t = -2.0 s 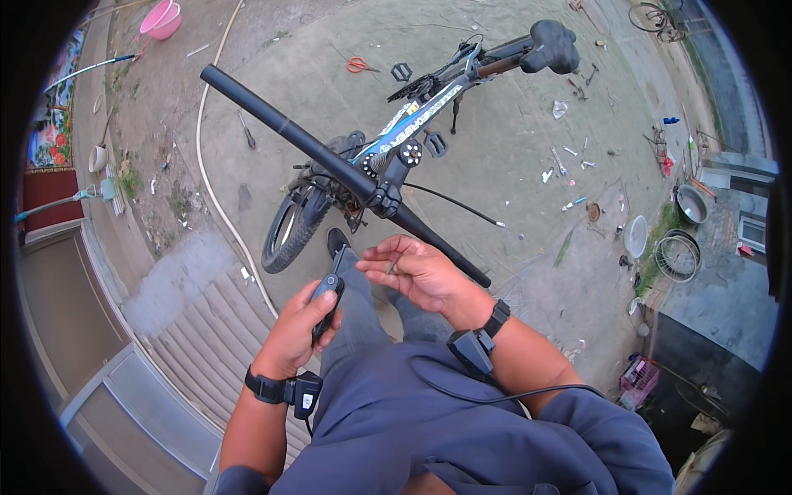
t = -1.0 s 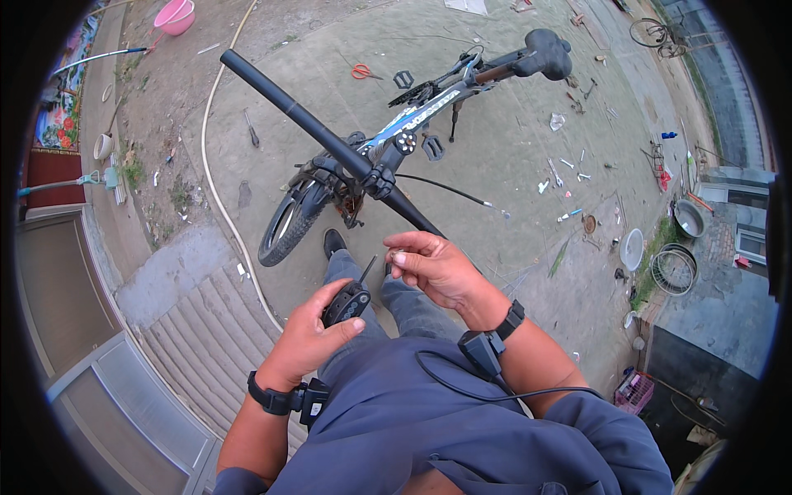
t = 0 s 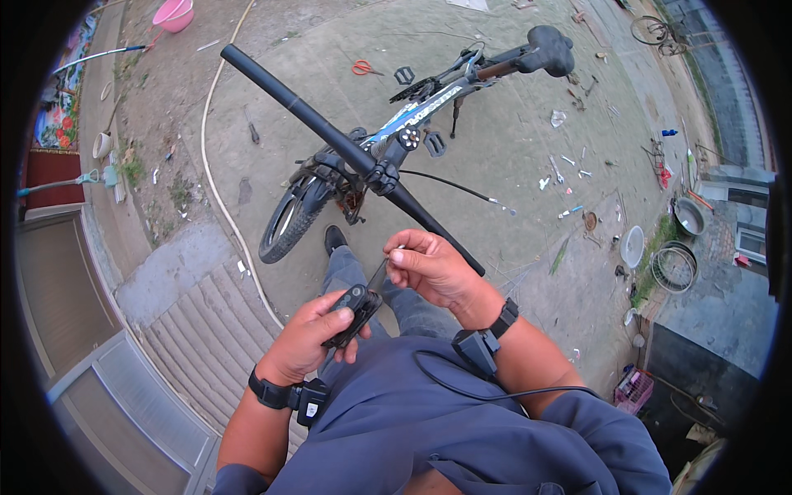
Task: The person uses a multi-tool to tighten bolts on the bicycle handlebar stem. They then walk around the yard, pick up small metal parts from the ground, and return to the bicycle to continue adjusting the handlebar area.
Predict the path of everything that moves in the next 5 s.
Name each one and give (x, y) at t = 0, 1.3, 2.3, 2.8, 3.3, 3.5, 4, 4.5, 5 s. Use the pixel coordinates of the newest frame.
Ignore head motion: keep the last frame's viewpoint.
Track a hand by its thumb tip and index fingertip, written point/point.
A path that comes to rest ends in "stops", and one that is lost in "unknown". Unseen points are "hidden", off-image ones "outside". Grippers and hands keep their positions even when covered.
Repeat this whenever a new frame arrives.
black folding multi-tool: (353, 314) (357, 262) (352, 258) (351, 256) (345, 262) (348, 262) (345, 260) (354, 258) (348, 254)
small metal bolt: (396, 251) (386, 195) (380, 196) stops
left hand: (346, 307)/(367, 303) (344, 240)/(372, 253) (336, 238)/(365, 247) (352, 248)/(359, 240) (321, 237)/(365, 242) (324, 240)/(361, 246) (324, 240)/(357, 253) (358, 253)/(365, 246) (363, 265)/(337, 224)
right hand: (395, 253)/(387, 250) (391, 193)/(366, 199) (380, 201)/(361, 206) (380, 200)/(358, 205) (376, 202)/(356, 207) (373, 202)/(355, 209) (384, 203)/(398, 180) (385, 204)/(394, 182) (377, 233)/(384, 218)

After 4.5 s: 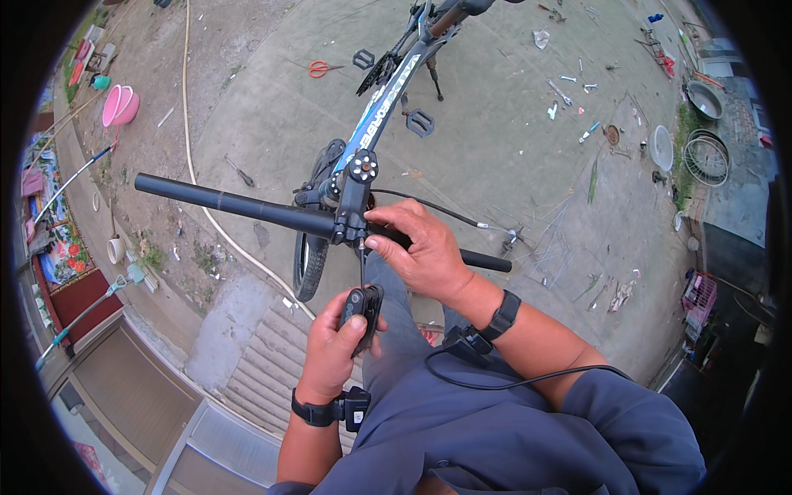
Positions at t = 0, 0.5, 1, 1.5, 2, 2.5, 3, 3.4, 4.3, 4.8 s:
black folding multi-tool: (360, 316) (354, 310) (347, 312) (346, 311) (345, 313) (350, 313) (345, 308) (345, 313) (344, 315) (355, 309)
left hand: (359, 316)/(371, 291) (373, 315)/(333, 284) (316, 319)/(363, 311) (344, 322)/(330, 306) (361, 334)/(328, 309) (333, 328)/(368, 319) (312, 322)/(356, 312) (363, 339)/(325, 314) (336, 335)/(348, 320) (359, 340)/(347, 316)
right hand: (373, 243)/(373, 216) (373, 284)/(377, 261) (350, 283)/(338, 276) (352, 279)/(331, 267) (361, 279)/(334, 266) (351, 277)/(328, 265) (357, 272)/(331, 259) (353, 284)/(329, 265) stops

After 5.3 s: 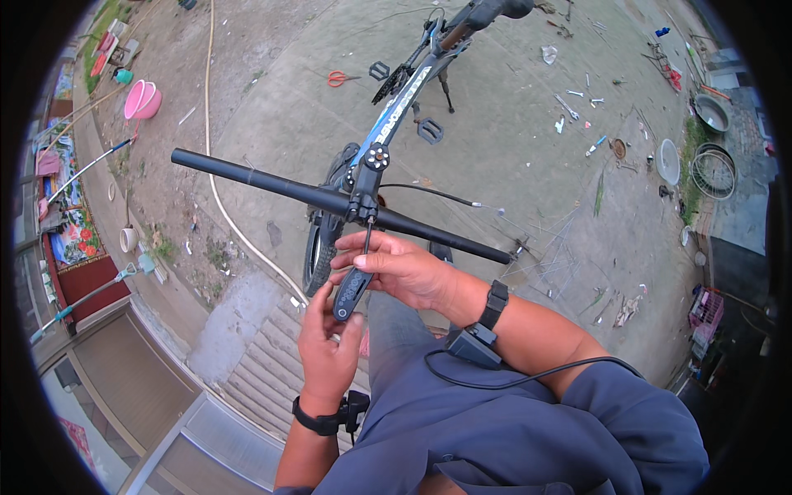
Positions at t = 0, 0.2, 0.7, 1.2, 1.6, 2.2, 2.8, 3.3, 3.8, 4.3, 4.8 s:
left hand: (351, 317)/(336, 288) (311, 303)/(346, 292) (348, 313)/(347, 296) (357, 307)/(335, 295) (335, 302)/(366, 306) (355, 314)/(363, 306) (350, 313)/(342, 304) (343, 310)/(352, 309) (330, 308)/(351, 308) (339, 307)/(370, 313) (329, 306)/(354, 306)
right hand: (359, 259)/(339, 244) (359, 259)/(338, 243) (358, 262)/(340, 248) (369, 248)/(340, 246) (360, 253)/(339, 245) (357, 253)/(338, 245) (351, 256)/(334, 249) (345, 258)/(329, 250) stops

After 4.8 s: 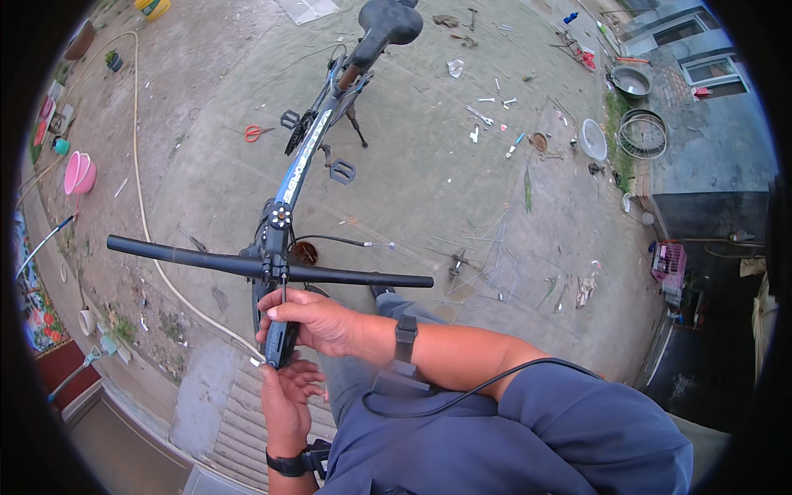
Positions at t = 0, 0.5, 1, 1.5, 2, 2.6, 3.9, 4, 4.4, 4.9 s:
left hand: (271, 362)/(294, 358) (280, 363)/(284, 353) (288, 360)/(266, 351) (259, 361)/(294, 359) (275, 362)/(298, 359) (248, 361)/(295, 357) (256, 359)/(286, 353) (257, 357)/(291, 354) (295, 364)/(275, 354) (283, 360)/(266, 352)

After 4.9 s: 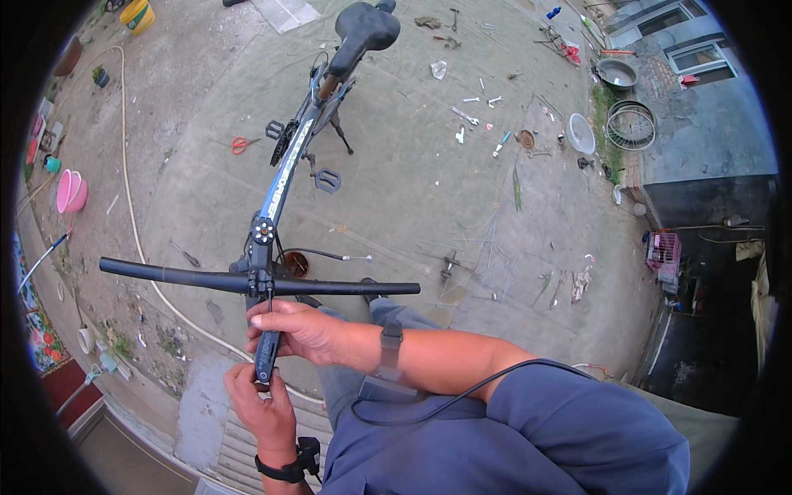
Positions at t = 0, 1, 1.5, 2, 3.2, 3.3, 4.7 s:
black folding multi-tool: (266, 355) (270, 348) (266, 353) (278, 350) (286, 342) stops
left hand: (275, 372)/(258, 365) (275, 372)/(277, 364) (249, 372)/(275, 366) (295, 372)/(278, 363) (273, 336)/(299, 332) (275, 336)/(300, 332) (298, 327)/(284, 326)
right hand: (258, 324)/(249, 317) (256, 324)/(243, 316) (256, 323)/(248, 315) (259, 324)/(256, 320) (284, 325)/(277, 320) (293, 324)/(286, 317) (344, 299)/(349, 286)

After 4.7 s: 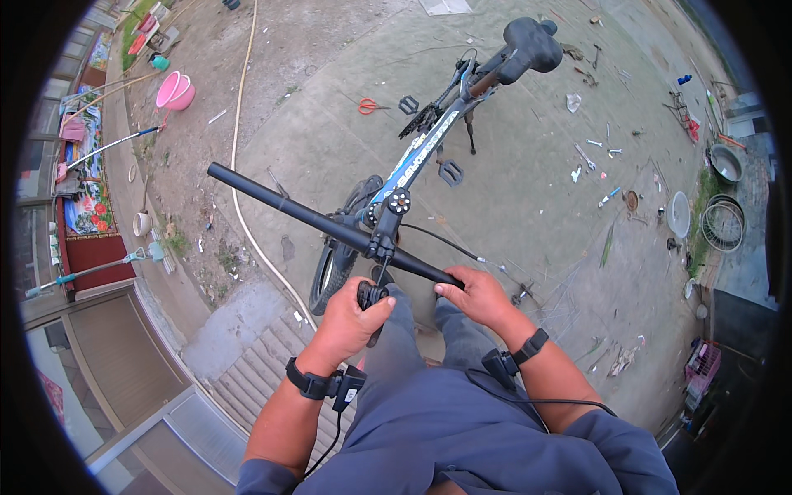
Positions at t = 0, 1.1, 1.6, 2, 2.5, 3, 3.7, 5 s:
black folding multi-tool: (371, 303) (336, 312) (219, 201) (221, 183) (221, 199) (297, 351) (331, 356) (327, 328)
left hand: (393, 299)/(377, 293) (347, 295)/(339, 294) (206, 175)/(211, 178) (220, 152)/(222, 157) (223, 170)/(223, 175) (300, 338)/(291, 337) (346, 356)/(327, 346) (337, 329)/(324, 315)
right hand: (439, 289)/(445, 279) (443, 289)/(452, 278) (475, 296)/(489, 295) (477, 293)/(489, 295) (475, 295)/(488, 294) (500, 309)/(509, 296) (541, 306)/(539, 311) (526, 329)/(522, 331)

